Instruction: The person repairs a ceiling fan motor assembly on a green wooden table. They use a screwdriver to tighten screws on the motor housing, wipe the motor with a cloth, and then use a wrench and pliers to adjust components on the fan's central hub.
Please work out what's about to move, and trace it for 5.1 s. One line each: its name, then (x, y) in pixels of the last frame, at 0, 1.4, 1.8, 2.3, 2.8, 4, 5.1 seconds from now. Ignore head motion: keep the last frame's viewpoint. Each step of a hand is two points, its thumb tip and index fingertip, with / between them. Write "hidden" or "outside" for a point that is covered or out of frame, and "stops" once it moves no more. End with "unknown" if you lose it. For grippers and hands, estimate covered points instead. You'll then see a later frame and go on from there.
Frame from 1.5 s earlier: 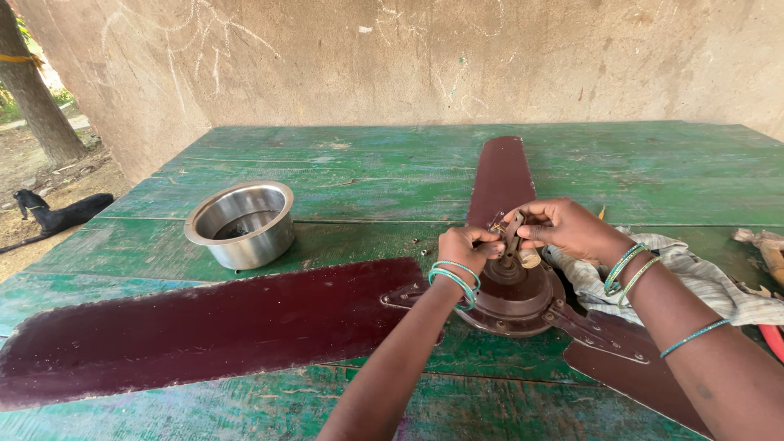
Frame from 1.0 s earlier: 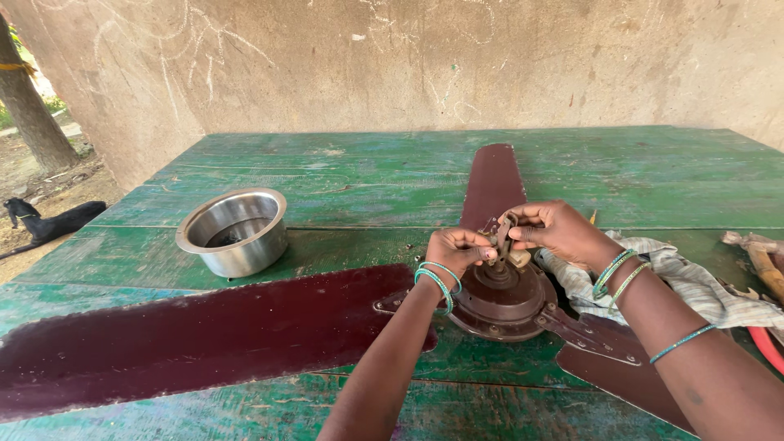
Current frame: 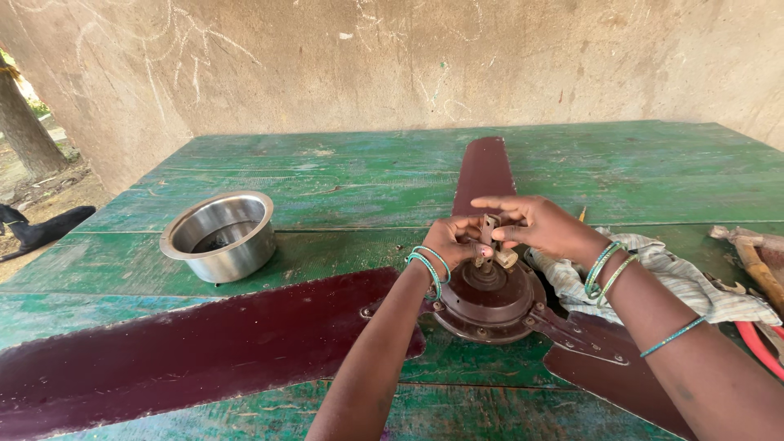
small metal nut: (406, 260) (406, 260) (406, 260) (406, 260) (406, 260) hidden (473, 227)
left hand: (491, 253)/(488, 225) (495, 253)/(481, 250) (503, 250)/(483, 246) (500, 250)/(482, 238) (497, 252)/(466, 217) (400, 254)/(397, 250) (477, 235)/(479, 228)
right hand: (493, 237)/(473, 202) (483, 228)/(485, 219) (481, 230)/(486, 218) (495, 220)/(486, 216) (497, 243)/(477, 217) (479, 230)/(484, 223) (483, 232)/(485, 226)

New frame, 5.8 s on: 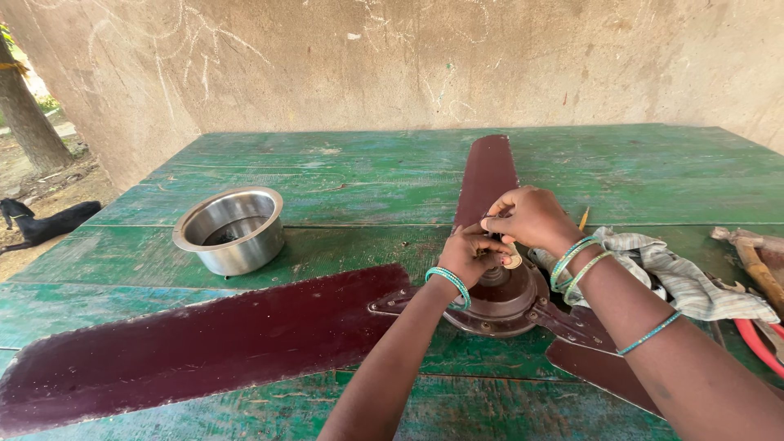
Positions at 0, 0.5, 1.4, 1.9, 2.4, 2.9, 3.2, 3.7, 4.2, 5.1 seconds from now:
small metal nut: hidden hidden (520, 230) (495, 213) (492, 217) (508, 236) (508, 236) hidden hidden hidden
left hand: (505, 260)/(508, 250) (508, 254)/(506, 243) (497, 247)/(507, 240) (492, 254)/(504, 243) (497, 236)/(482, 214) (501, 235)/(494, 225) (502, 237)/(496, 220) (504, 234)/(490, 226) stops
right hand: (487, 225)/(497, 219) (512, 240)/(504, 229) (522, 229)/(520, 226) (493, 221)/(497, 215) (498, 222)/(503, 219) (507, 236)/(511, 233) (507, 239)/(511, 234) (506, 236)/(512, 231) (516, 233)/(501, 219) (510, 242)/(506, 232)

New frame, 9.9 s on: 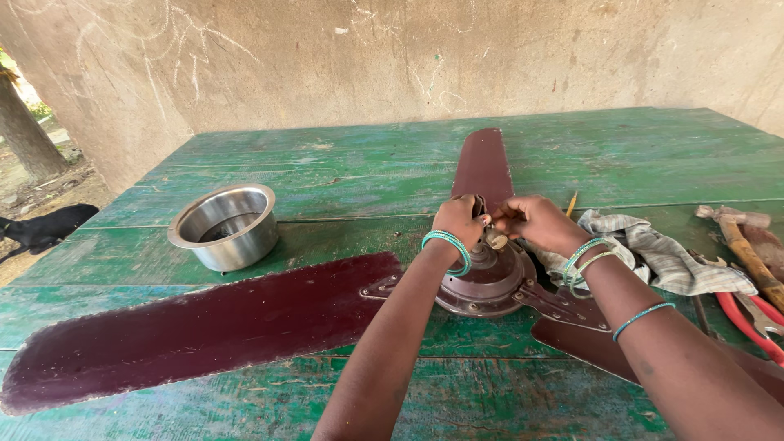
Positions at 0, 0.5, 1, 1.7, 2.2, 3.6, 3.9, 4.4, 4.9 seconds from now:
right hand: (506, 228)/(494, 220) (497, 232)/(493, 226) (497, 215)/(497, 223) (503, 235)/(483, 221) (497, 226)/(479, 213) (497, 220)/(496, 212) (506, 234)/(494, 223) (502, 204)/(490, 200) (498, 227)/(490, 219)

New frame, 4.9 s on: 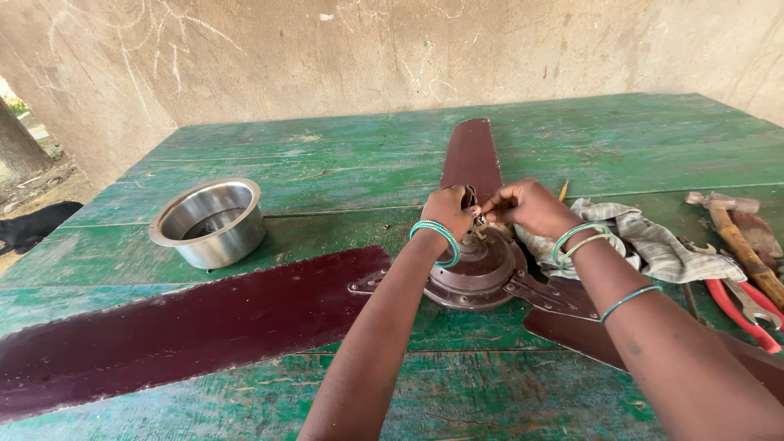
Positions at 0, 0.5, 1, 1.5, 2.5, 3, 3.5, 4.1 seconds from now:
right hand: (490, 219)/(482, 212) (487, 224)/(479, 216) (481, 207)/(478, 213) (492, 227)/(479, 215) (487, 222)/(484, 214) (486, 212)/(483, 212) (485, 216)/(482, 212) (477, 209)/(483, 211)

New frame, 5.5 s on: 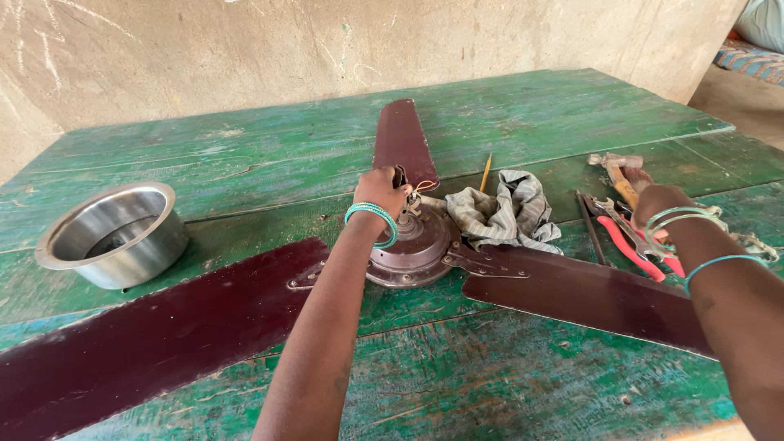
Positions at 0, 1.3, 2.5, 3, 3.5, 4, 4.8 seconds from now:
steel open-ended wrench: hidden hidden (445, 212) (441, 209) (453, 201) (485, 173) (444, 209)
right hand: (641, 223)/(647, 213) (649, 232)/(663, 227) (449, 211)/(445, 216) (447, 220)/(438, 204) (456, 199)/(441, 186) (494, 168)/(479, 166) (453, 198)/(459, 206)

